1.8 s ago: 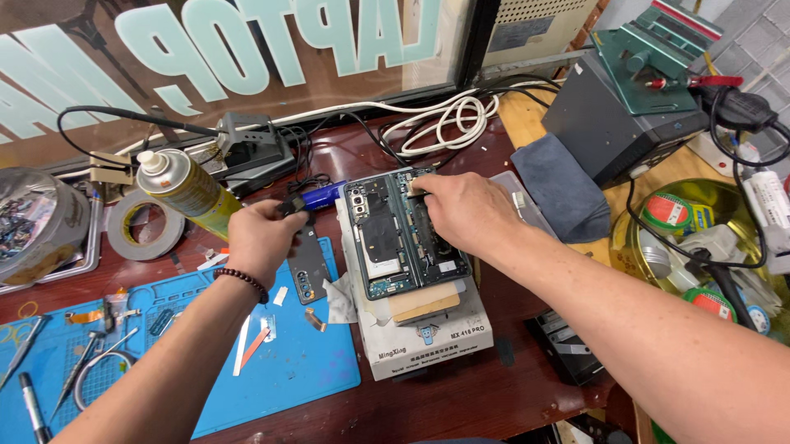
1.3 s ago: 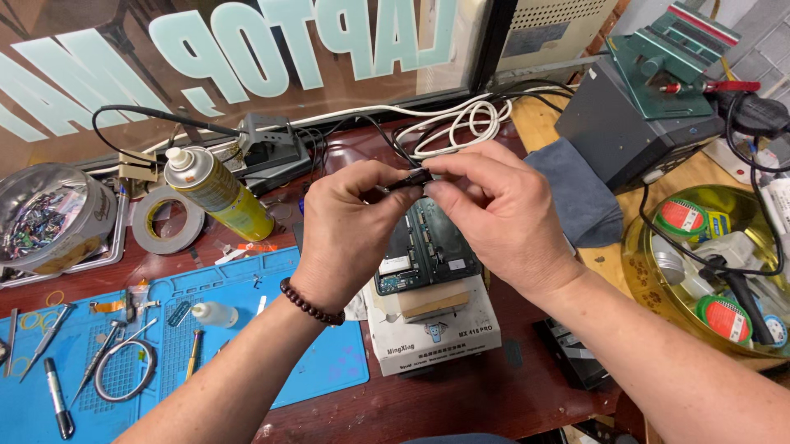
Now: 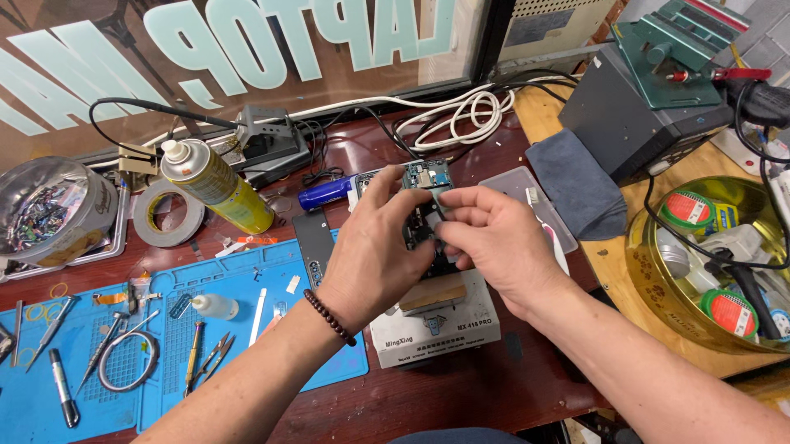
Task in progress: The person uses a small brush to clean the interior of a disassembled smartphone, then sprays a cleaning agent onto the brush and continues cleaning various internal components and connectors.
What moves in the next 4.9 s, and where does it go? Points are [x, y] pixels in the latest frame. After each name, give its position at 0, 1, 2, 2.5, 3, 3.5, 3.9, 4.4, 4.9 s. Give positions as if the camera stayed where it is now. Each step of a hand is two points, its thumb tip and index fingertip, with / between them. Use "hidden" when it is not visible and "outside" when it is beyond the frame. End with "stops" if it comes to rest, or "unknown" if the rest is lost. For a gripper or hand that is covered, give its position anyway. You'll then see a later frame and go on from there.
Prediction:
small black phone cover plate: [430, 215] [430, 167] [424, 178] [425, 177] [429, 176] [430, 180] [430, 182] [430, 175] [432, 172]
left hand: [425, 240]/[424, 197] [431, 192]/[407, 156] [404, 172]/[404, 163] [411, 177]/[406, 165] [417, 183]/[411, 179] [415, 177]/[413, 171] [418, 176]/[406, 172] [415, 187]/[416, 179] [420, 190]/[413, 172]
right hand: [440, 226]/[435, 204] [446, 170]/[448, 167] [439, 171]/[446, 166] [438, 173]/[449, 163] [435, 176]/[444, 171] [430, 163]/[440, 171] [431, 168]/[439, 174] [428, 181]/[431, 179] [429, 187]/[428, 183]

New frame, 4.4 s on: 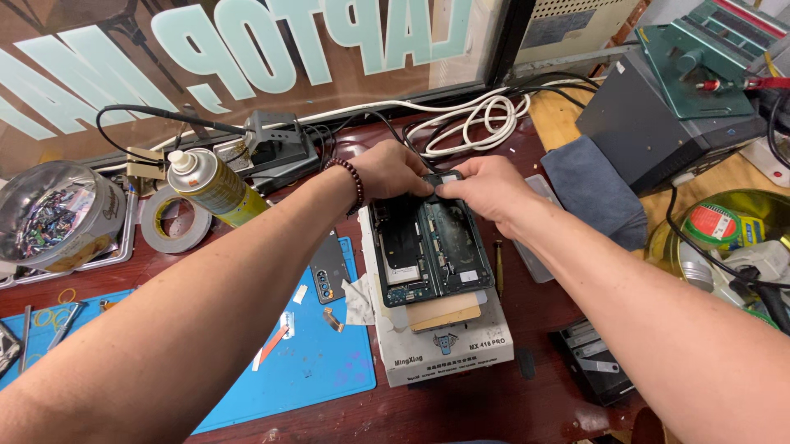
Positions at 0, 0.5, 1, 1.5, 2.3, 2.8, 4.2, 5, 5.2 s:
pink and white toothbrush: [575, 278] [575, 278] [575, 278] [575, 278] [566, 250] [596, 248] [599, 239] stops
brass precision screwdriver: [499, 268] [499, 268] [499, 268] [499, 268] [499, 268] [499, 268] [498, 251] [475, 171] [469, 170]
left hand: [426, 194]/[427, 185] [431, 196]/[424, 177] [428, 202]/[424, 183] [429, 199]/[430, 172] [425, 198]/[422, 177] [424, 193]/[419, 182] [410, 183]/[422, 176] [420, 185]/[417, 173] [413, 171]/[417, 168]
right hand: [440, 189]/[443, 186] [441, 194]/[440, 189] [440, 199]/[443, 191] [453, 192]/[452, 188] [554, 241]/[564, 238] [587, 241]/[591, 238] [489, 263]/[499, 243] [443, 191]/[458, 166] [440, 195]/[454, 171]

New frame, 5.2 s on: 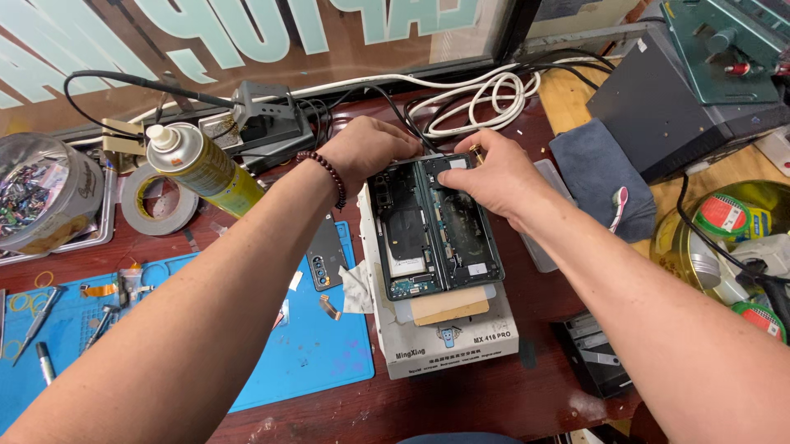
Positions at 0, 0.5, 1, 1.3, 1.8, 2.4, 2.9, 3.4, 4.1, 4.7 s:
brass precision screwdriver: [480, 157] [495, 188] [486, 154] [561, 181] [582, 167] [578, 168] [542, 143] [505, 144] [488, 138] [488, 137]
left hand: [415, 154]/[419, 149] [433, 176]/[434, 165] [443, 177]/[424, 161] [440, 176]/[423, 161] [434, 175]/[418, 160] [435, 175]/[430, 166] [430, 179]/[435, 170] [438, 175]/[441, 166] [442, 177]/[444, 159] [442, 176]/[440, 167]
right hand: [443, 180]/[458, 155] [454, 168]/[460, 164] [451, 162]/[464, 174] [548, 145]/[542, 155] [579, 158]/[574, 161] [574, 159]/[571, 164] [548, 130]/[537, 140] [504, 125]/[500, 129] [485, 127]/[521, 103] [483, 129]/[521, 100]

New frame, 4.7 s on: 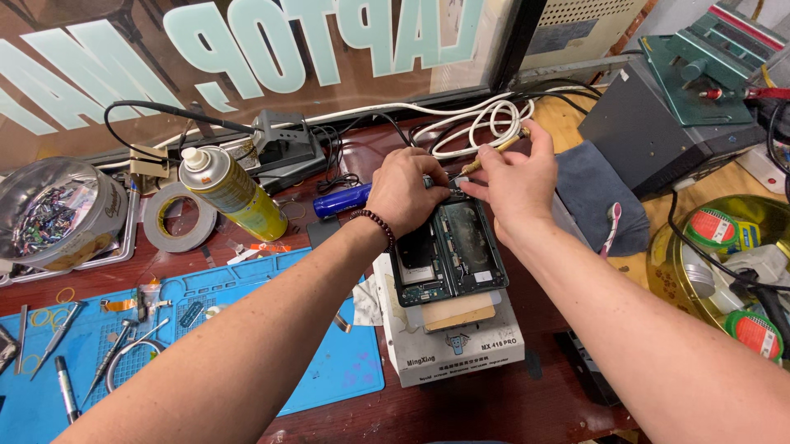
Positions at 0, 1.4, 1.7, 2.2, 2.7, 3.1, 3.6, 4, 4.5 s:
right hand: [482, 150]/[517, 123] [486, 145]/[521, 111] [481, 148]/[513, 100] [491, 160]/[517, 109] [486, 158]/[512, 107] [487, 158]/[512, 109] [485, 161]/[508, 111] [472, 164]/[482, 135] [472, 167]/[475, 150]

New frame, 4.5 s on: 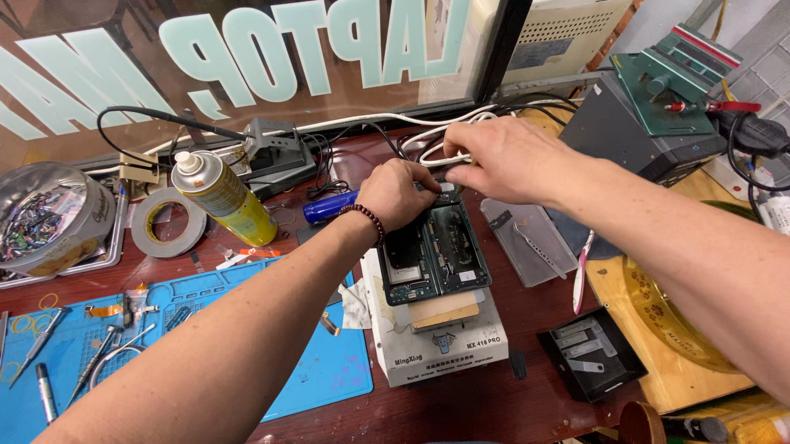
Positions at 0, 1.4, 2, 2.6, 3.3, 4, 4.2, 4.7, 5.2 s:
small black phone cover plate: [447, 192] [444, 191] [437, 191] [434, 194] [431, 195] [436, 193] [441, 193] stops
brass precision screwdriver: [462, 158] [460, 167] [555, 181] [562, 188] [556, 195] [494, 153] [490, 150] [486, 166] [485, 165]
left hand: [430, 197]/[435, 191] [428, 196]/[436, 192] [423, 202]/[423, 195] [416, 196]/[413, 184] [416, 199]/[407, 181] [421, 198]/[413, 184] [426, 198]/[422, 189] [428, 197]/[429, 191] [428, 195]/[431, 190]
right hand: [456, 173]/[459, 157] [466, 177]/[452, 157] [566, 164]/[560, 173] [551, 189]/[563, 184] [548, 193]/[556, 193] [489, 143]/[523, 121] [479, 140]/[514, 120] [473, 163]/[512, 130] [470, 163]/[508, 128]

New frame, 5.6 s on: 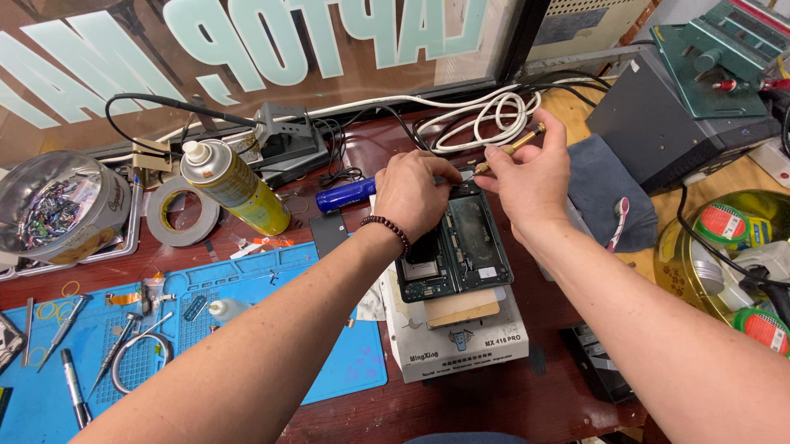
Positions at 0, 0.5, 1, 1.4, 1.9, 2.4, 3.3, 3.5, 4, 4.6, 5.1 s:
brass precision screwdriver: [506, 152] [508, 147] [490, 143] [485, 139] hidden hidden hidden hidden hidden [525, 147] [504, 205]
left hand: [445, 185]/[456, 181] [444, 186]/[455, 182] [448, 185]/[444, 158] [450, 186]/[437, 169] [449, 192]/[441, 178] [450, 192]/[441, 179] [446, 192]/[437, 179] [446, 191]/[437, 179] [446, 187]/[438, 179] [454, 180]/[436, 174] [457, 181]/[428, 172]
right hand: [490, 149]/[530, 113] [489, 149]/[533, 101] [469, 156]/[495, 107] [469, 148]/[479, 134] [462, 157]/[459, 149] [452, 155]/[447, 142] [458, 151]/[456, 132] [455, 155]/[453, 136] [471, 150]/[453, 134] [514, 135]/[515, 143] [481, 213]/[482, 220]

